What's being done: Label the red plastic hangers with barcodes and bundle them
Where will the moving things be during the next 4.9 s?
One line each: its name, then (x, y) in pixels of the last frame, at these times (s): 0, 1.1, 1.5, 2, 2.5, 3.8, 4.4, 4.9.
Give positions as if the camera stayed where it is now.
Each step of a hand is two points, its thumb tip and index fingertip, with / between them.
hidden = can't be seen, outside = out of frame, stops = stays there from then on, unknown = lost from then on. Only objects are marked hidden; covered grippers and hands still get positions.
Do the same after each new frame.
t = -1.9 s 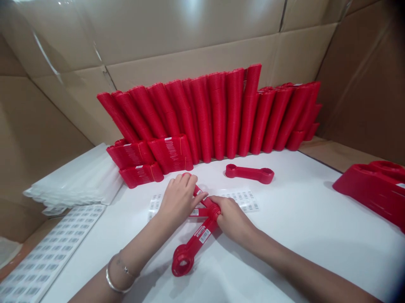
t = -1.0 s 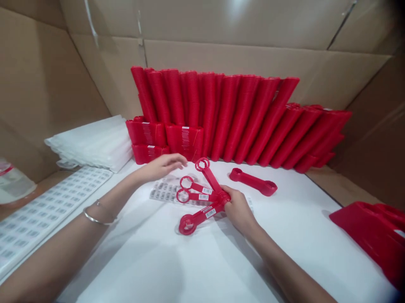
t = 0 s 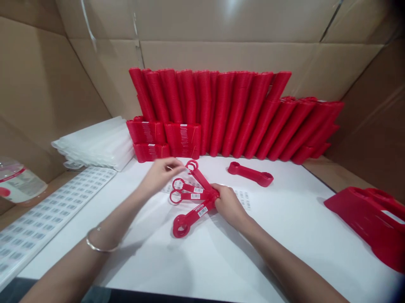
bunch of red plastic hangers: (198, 202) (196, 211) (196, 206) (202, 198) (194, 206) stops
left hand: (185, 167)/(184, 169) (202, 183)/(200, 182) (188, 168)/(186, 161) (184, 179)/(190, 166) (159, 174)/(165, 174) (198, 180)/(197, 184) (199, 180)/(197, 184) (199, 179)/(195, 179)
right hand: (218, 200)/(203, 192) (218, 205)/(203, 199) (215, 206)/(197, 194) (223, 197)/(205, 179) (217, 203)/(196, 188) (213, 203)/(197, 192) (214, 205)/(198, 196) (214, 204)/(196, 192)

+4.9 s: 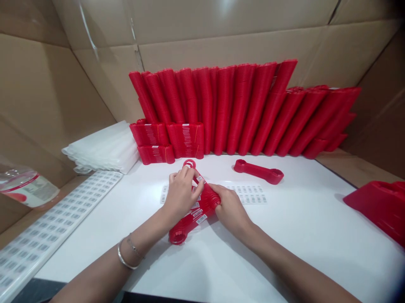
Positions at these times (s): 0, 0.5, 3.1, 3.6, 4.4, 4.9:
bunch of red plastic hangers: (199, 210) (198, 204) hidden (268, 193) (256, 206) (262, 209)
strip of barcode labels: (216, 189) (216, 189) (206, 191) (206, 185) stops
left hand: (203, 179)/(199, 180) (183, 167)/(183, 165) (217, 193)/(219, 174) (210, 186)/(210, 179) (215, 187)/(210, 185) (215, 183)/(207, 183)

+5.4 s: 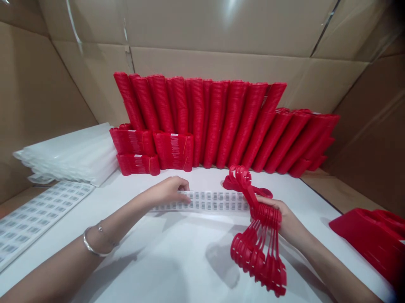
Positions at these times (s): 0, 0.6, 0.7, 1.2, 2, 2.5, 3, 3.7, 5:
bunch of red plastic hangers: (260, 236) (264, 232) (265, 232) (266, 231) (270, 228) (272, 227) (275, 223) (280, 217) (231, 242)
strip of barcode labels: (199, 201) (200, 196) (200, 197) (203, 197) (207, 191) (209, 189) (215, 183) (215, 184) (171, 213)
left hand: (192, 203)/(184, 198) (185, 197)/(174, 192) (185, 198)/(172, 193) (183, 195)/(174, 192) (178, 187)/(170, 184) (172, 183)/(168, 181) (161, 177)/(159, 177) (170, 172)/(167, 174) (163, 214)/(171, 201)
right hand: (251, 209)/(241, 199) (256, 207)/(247, 198) (257, 206)/(248, 197) (259, 205)/(250, 195) (262, 202)/(252, 193) (263, 203)/(253, 191) unknown

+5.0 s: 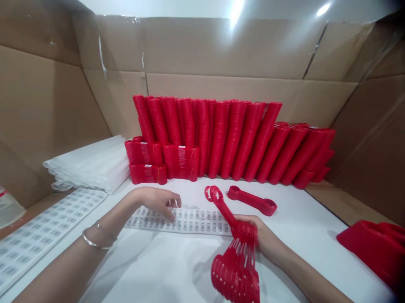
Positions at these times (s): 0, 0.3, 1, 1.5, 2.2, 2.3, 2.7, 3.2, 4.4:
bunch of red plastic hangers: (238, 250) (211, 250) (213, 255) (224, 228) (226, 233) (226, 234) (220, 241) (228, 231) (222, 227)
strip of barcode labels: (180, 221) (161, 225) (168, 202) (183, 202) stops
left hand: (174, 220)/(180, 209) (199, 221)/(203, 215) (205, 221)/(211, 216) (205, 193)/(203, 194) (230, 206)/(225, 208) (230, 205)/(225, 208) (226, 207)/(218, 205) (206, 187)/(213, 184) (207, 214)/(208, 219)
right hand: (233, 226)/(226, 225) (212, 227)/(209, 229) (224, 238)/(208, 237) (241, 220)/(226, 208) (251, 232)/(228, 218) (251, 233)/(229, 218) (249, 235)/(225, 218) (246, 226)/(227, 202) (248, 229)/(226, 203)

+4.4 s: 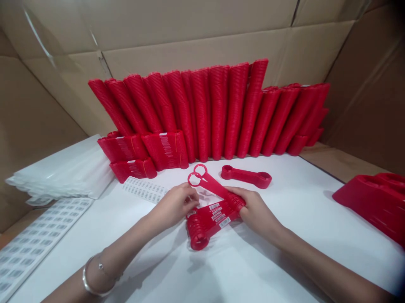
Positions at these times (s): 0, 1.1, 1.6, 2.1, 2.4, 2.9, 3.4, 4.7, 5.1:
bunch of red plastic hangers: (214, 212) (216, 216) (215, 220) (214, 224) (215, 221) (217, 213) (215, 214) (214, 219) (211, 226)
left hand: (196, 202)/(198, 206) (214, 189)/(213, 191) (214, 189)/(212, 193) (199, 177)/(195, 174) (193, 172)/(191, 175) (192, 192)/(196, 193) (194, 193)/(194, 195) (213, 186)/(212, 190) (199, 177)/(193, 173)
right hand: (241, 208)/(216, 187) (246, 212)/(217, 189) (244, 215)/(215, 192) (239, 215)/(213, 189) (242, 211)/(217, 187) (243, 208)/(219, 184) (244, 209)/(218, 185) (241, 213)/(217, 185) (237, 218)/(213, 188)

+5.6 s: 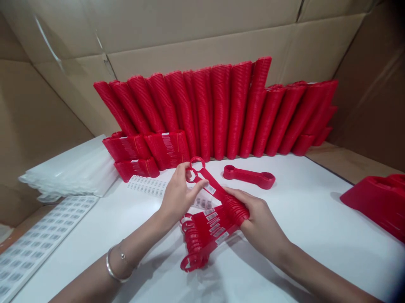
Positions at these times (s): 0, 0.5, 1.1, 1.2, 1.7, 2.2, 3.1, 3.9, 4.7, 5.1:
bunch of red plastic hangers: (213, 221) (212, 219) (210, 218) (211, 218) (211, 216) (210, 224) (209, 246) (207, 249) (211, 186) (202, 164)
left hand: (204, 180)/(192, 166) (194, 193)/(196, 194) (198, 192)/(202, 187) (197, 190)/(202, 188) (206, 190)/(205, 193) (212, 187)/(211, 190) (212, 233)/(207, 222) (193, 265)/(193, 236) (189, 184)/(190, 179) (196, 158)/(193, 161)
right hand: (237, 214)/(216, 184) (238, 213)/(215, 188) (239, 214)/(214, 191) (238, 214)/(214, 191) (239, 212)/(215, 189) (239, 216)/(212, 191) (224, 217)/(206, 205) (233, 258)/(213, 227) (234, 178)/(227, 179) (213, 152)/(213, 157)

